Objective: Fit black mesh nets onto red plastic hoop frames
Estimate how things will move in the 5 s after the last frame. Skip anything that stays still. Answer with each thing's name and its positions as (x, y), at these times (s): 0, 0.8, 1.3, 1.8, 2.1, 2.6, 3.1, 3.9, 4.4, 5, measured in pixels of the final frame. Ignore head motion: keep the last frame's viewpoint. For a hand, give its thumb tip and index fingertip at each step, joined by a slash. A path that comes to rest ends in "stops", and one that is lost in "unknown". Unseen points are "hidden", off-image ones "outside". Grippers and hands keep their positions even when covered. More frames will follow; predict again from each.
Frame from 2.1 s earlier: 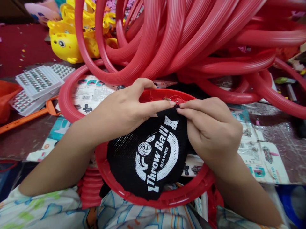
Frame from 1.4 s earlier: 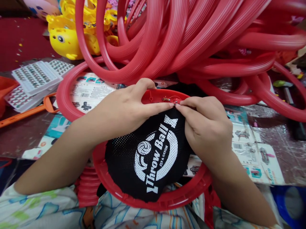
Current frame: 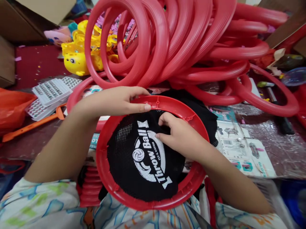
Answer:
red plastic hoop frame: (153, 153) (146, 144) (143, 145) (143, 146) (145, 147) (146, 148) (148, 146) (147, 150) (147, 140) (153, 152)
black mesh net with Throw Ball logo: (146, 156) (142, 148) (141, 149) (142, 149) (143, 150) (144, 151) (146, 149) (145, 153) (144, 143) (152, 154)
left hand: (153, 106)/(149, 99) (149, 110)/(146, 108) (149, 105)/(141, 108) (147, 102)/(139, 105) (148, 103)/(141, 106) (145, 104)/(142, 106) (149, 106)/(158, 101) (150, 110)/(162, 107) (143, 103)/(150, 94) (145, 104)/(135, 106)
right hand: (157, 133)/(158, 126) (169, 114)/(162, 120) (170, 113)/(159, 112) (167, 110)/(157, 108) (165, 111)/(155, 106) (163, 111)/(155, 106) (168, 108)/(163, 99) (170, 105)/(165, 102) (173, 113)/(171, 114) (155, 126)/(154, 113)

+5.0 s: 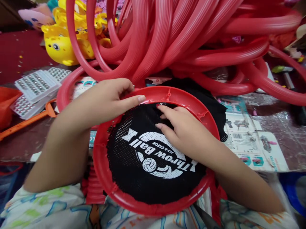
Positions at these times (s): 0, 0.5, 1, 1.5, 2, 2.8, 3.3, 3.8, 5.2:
red plastic hoop frame: (156, 151) (159, 146) (157, 144) (154, 145) (153, 145) (151, 146) (154, 147) (155, 149) (143, 149)
black mesh net with Throw Ball logo: (155, 153) (156, 151) (158, 147) (156, 147) (155, 147) (154, 149) (157, 149) (158, 151) (146, 150)
left hand: (145, 97)/(133, 99) (152, 105)/(146, 103) (151, 98)/(145, 103) (147, 93)/(143, 99) (148, 95)/(144, 100) (156, 106)/(162, 93) (159, 107)/(164, 96) (158, 110)/(162, 98) (143, 98)/(140, 93)
right hand: (158, 121)/(156, 106) (161, 122)/(163, 124) (177, 104)/(172, 100) (174, 106)/(163, 103) (176, 103)/(167, 100) (178, 100)/(165, 94) (177, 100)/(165, 94) (182, 96)/(172, 88) (175, 119)/(176, 125)

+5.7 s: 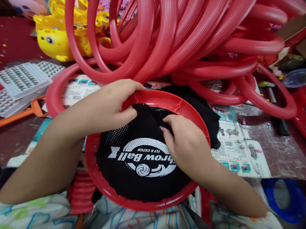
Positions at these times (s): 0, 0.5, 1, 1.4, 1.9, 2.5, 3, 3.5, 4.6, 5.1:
red plastic hoop frame: (147, 150) (145, 153) (145, 153) (145, 152) (145, 153) (146, 151) (142, 144) (149, 155) stops
black mesh net with Throw Ball logo: (144, 153) (146, 156) (146, 156) (146, 155) (146, 155) (146, 154) (141, 147) (149, 156) (151, 153) (151, 155)
left hand: (131, 105)/(147, 90) (151, 110)/(149, 110) (152, 103)/(148, 109) (152, 102)/(148, 108) (153, 102)/(148, 107) (148, 101)/(146, 105) (137, 91)/(134, 96) (142, 105)/(148, 101) (150, 99)/(146, 103) (149, 102)/(145, 106)
right hand: (166, 126)/(163, 124) (171, 127)/(170, 110) (181, 118)/(175, 109) (180, 115)/(168, 114) (182, 113)/(171, 111) (183, 113)/(177, 110) (176, 126)/(174, 114) (171, 117)/(168, 113) (176, 109)/(172, 102) (177, 110)/(172, 105)

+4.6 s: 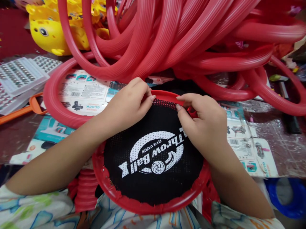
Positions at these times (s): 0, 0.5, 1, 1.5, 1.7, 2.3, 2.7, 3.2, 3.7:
left hand: (152, 95)/(147, 99) (151, 99)/(147, 103) (155, 100)/(158, 95) (155, 108)/(167, 102) (156, 109)/(166, 103) (157, 109)/(167, 104) (157, 108)/(167, 99) (157, 108)/(161, 101) (157, 108)/(160, 102)
right hand: (180, 106)/(175, 98) (181, 107)/(175, 102) (182, 107)/(175, 101) (187, 105)/(179, 99) (187, 105)/(180, 101) (187, 108)/(181, 104) (192, 107)/(184, 102) (183, 110)/(173, 108) (188, 105)/(178, 102)

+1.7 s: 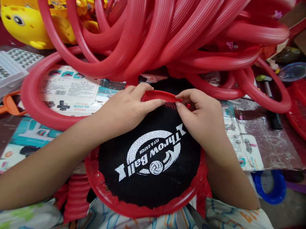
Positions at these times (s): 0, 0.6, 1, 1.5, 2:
left hand: (150, 107)/(161, 101) (151, 108)/(161, 102) (151, 106)/(162, 98) (151, 106)/(156, 99) (151, 106)/(154, 100)
right hand: (182, 104)/(174, 99) (181, 107)/(175, 102) (186, 105)/(178, 101) (177, 109)/(167, 107) (183, 103)/(172, 100)

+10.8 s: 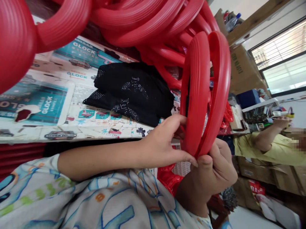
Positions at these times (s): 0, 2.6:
red plastic hoop frame: (195, 97) (111, 145)

